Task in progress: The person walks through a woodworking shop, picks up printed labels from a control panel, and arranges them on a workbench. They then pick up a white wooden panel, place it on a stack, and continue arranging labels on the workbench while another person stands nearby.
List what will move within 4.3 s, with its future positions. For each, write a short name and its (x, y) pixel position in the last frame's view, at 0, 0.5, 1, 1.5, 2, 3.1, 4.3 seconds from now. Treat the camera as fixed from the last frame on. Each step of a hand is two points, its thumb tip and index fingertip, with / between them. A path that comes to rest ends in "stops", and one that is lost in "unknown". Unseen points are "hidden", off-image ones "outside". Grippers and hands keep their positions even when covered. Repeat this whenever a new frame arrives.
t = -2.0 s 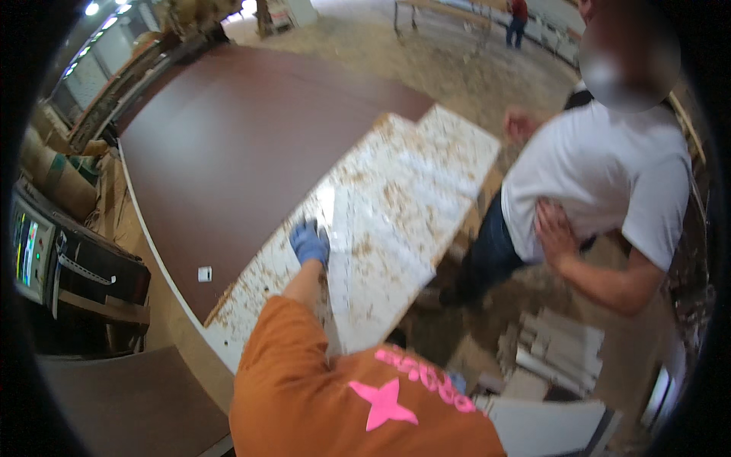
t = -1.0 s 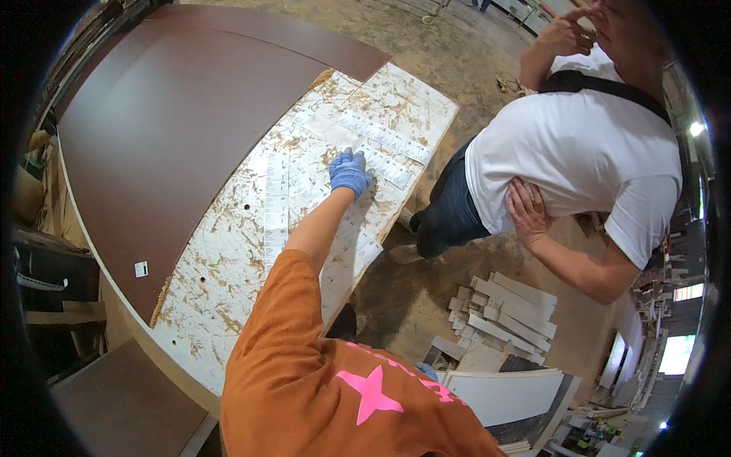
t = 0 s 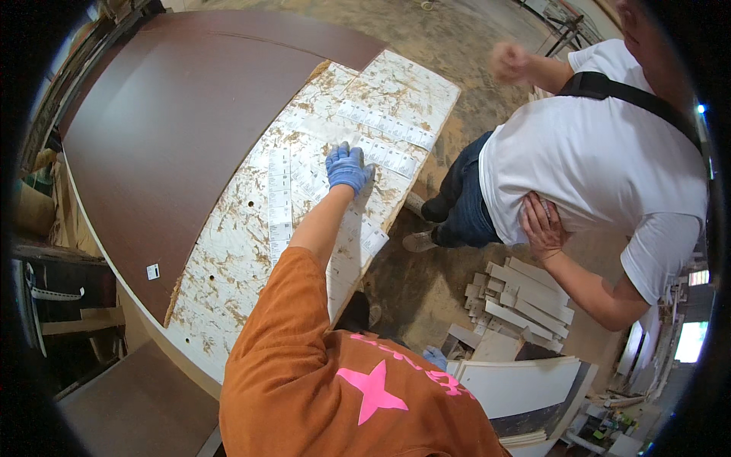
left hand: (369, 167)/(357, 150) (386, 183)/(381, 162) (398, 180)/(396, 163) (371, 111)/(359, 97) outside (392, 180)/(383, 164) (377, 172)/(374, 158)
right hand: (423, 351)/(423, 347) (416, 353)/(418, 350) (419, 343)/(421, 340) (414, 317)/(415, 316) (417, 323)/(418, 322) (414, 346)/(415, 343) (413, 339)/(413, 338)

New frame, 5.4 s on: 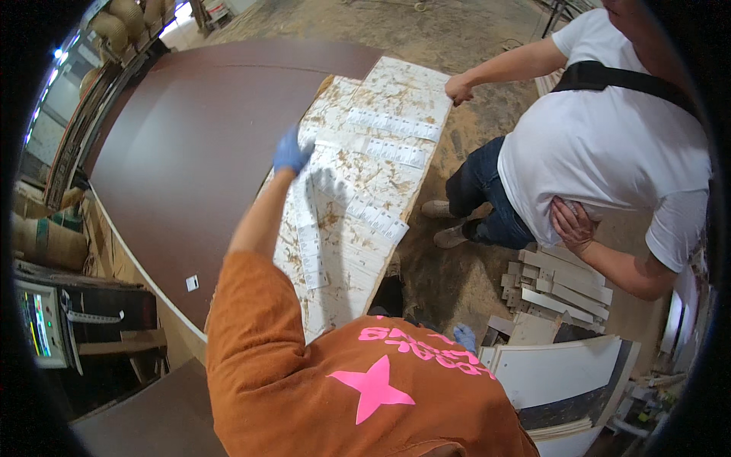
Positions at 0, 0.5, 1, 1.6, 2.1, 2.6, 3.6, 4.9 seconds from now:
left hand: (307, 138)/(290, 119) (293, 212)/(283, 205) stops
right hand: (451, 327)/(453, 323) (445, 337)/(446, 338) (444, 334)/(447, 335) (449, 338)/(450, 337) (443, 311)/(444, 311) (442, 311)/(443, 310) (442, 318)/(443, 318) (444, 330)/(445, 328)

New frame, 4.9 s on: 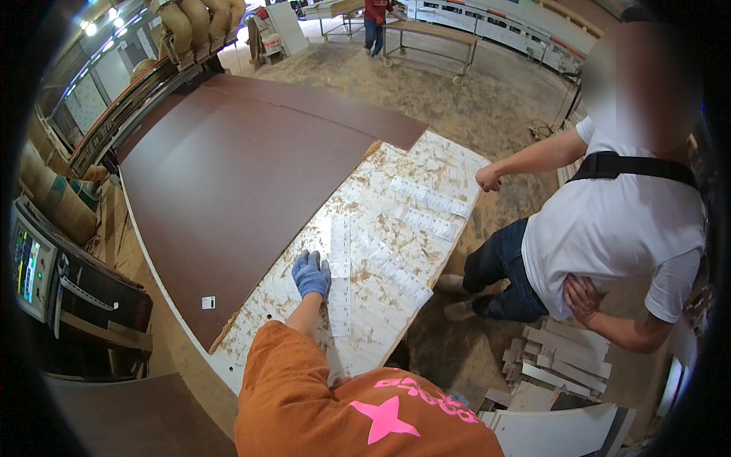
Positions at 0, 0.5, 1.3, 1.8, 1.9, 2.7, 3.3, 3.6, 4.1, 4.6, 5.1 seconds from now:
left hand: (326, 262)/(318, 253) (326, 262)/(317, 253) (315, 266)/(306, 257) (319, 238)/(315, 229) (349, 231)/(346, 222) (545, 341)/(545, 331) (556, 295)/(553, 287) (573, 253)/(566, 247) (531, 208)/(520, 210) (500, 219)/(494, 227) (437, 124)/(431, 131)
right hand: (444, 396)/(445, 394) (443, 395)/(446, 392) (446, 389)/(446, 392) (487, 395)/(489, 396) (492, 398)/(493, 399) (490, 405)/(487, 405) (537, 377)/(533, 376) (578, 344)/(574, 345) (593, 240)/(590, 242) (532, 154)/(531, 156) (474, 117)/(474, 118)

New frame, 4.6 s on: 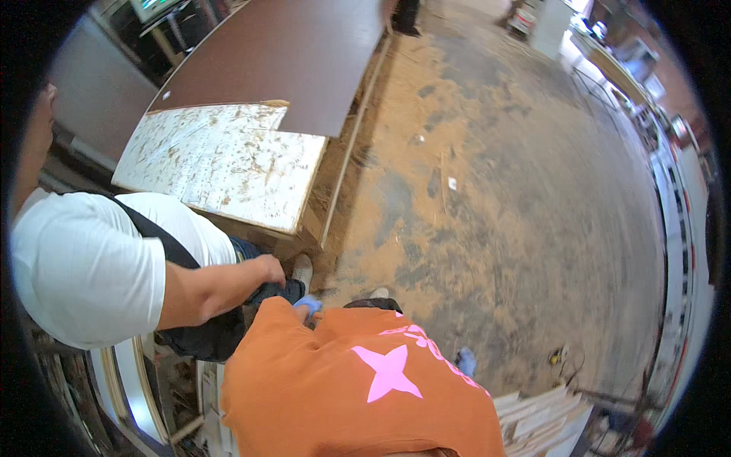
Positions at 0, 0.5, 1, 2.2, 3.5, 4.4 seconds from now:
left hand: (322, 302)/(317, 298) (435, 180)/(426, 179) (428, 180)/(420, 187) (497, 59)/(491, 60) (535, 26)/(533, 26) (546, 6)/(541, 4)
right hand: (463, 348)/(462, 348) (507, 243)/(506, 245) (524, 138)/(522, 139) (548, 88)/(547, 93) (582, 38)/(583, 39) (577, 33)/(578, 34)

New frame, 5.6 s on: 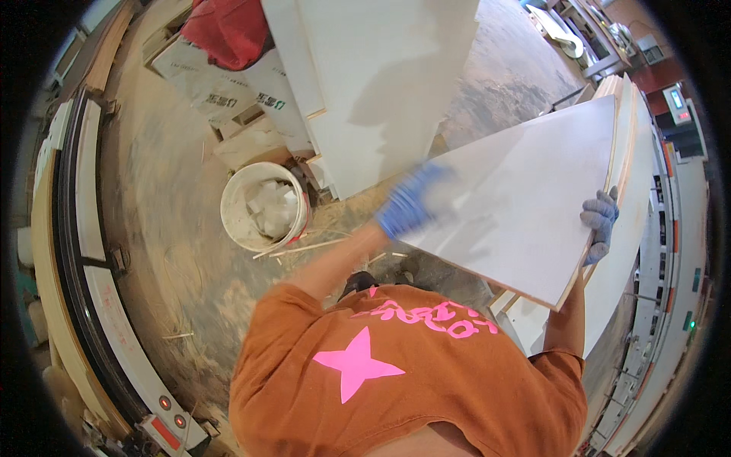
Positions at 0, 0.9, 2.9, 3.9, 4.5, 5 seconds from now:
white wooden panel: (386, 80) (424, 53) hidden hidden hidden hidden
left hand: (446, 207)/(447, 173) (304, 17)/outside (350, 378)/(328, 382) (349, 370)/(330, 375) (371, 448)/(363, 453) outside
right hand: (606, 256)/(583, 220) (613, 242)/(589, 221) (387, 379)/(359, 326) unknown

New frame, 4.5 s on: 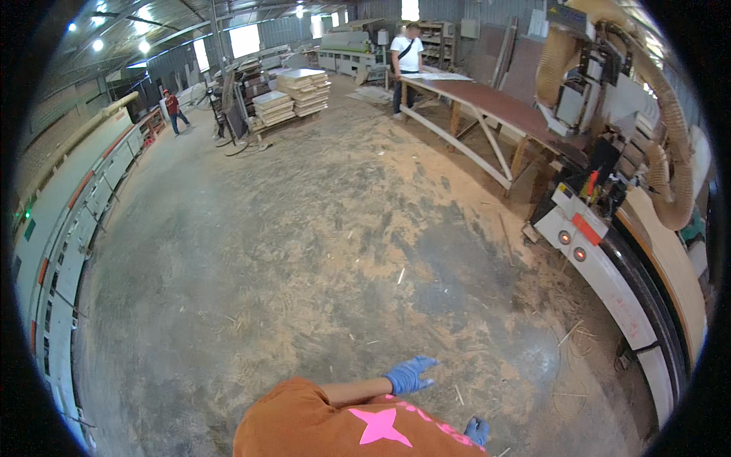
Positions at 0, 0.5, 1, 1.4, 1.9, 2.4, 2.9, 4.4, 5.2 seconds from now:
left hand: (432, 379)/(436, 360) (406, 291)/(403, 278) (414, 214)/(408, 208) (395, 169)/(390, 165) (396, 135)/(393, 134) (384, 120)/(381, 119) (379, 102)/(377, 102) (385, 82)/(385, 81) (386, 81)/(387, 81)
right hand: (473, 420)/(476, 419) (478, 373)/(479, 376) (471, 247)/(472, 252) (442, 212)/(445, 218) (462, 205)/(464, 209) (413, 135)/(415, 139) (416, 140)/(417, 144) (420, 79)/(423, 79) (423, 81)/(426, 81)

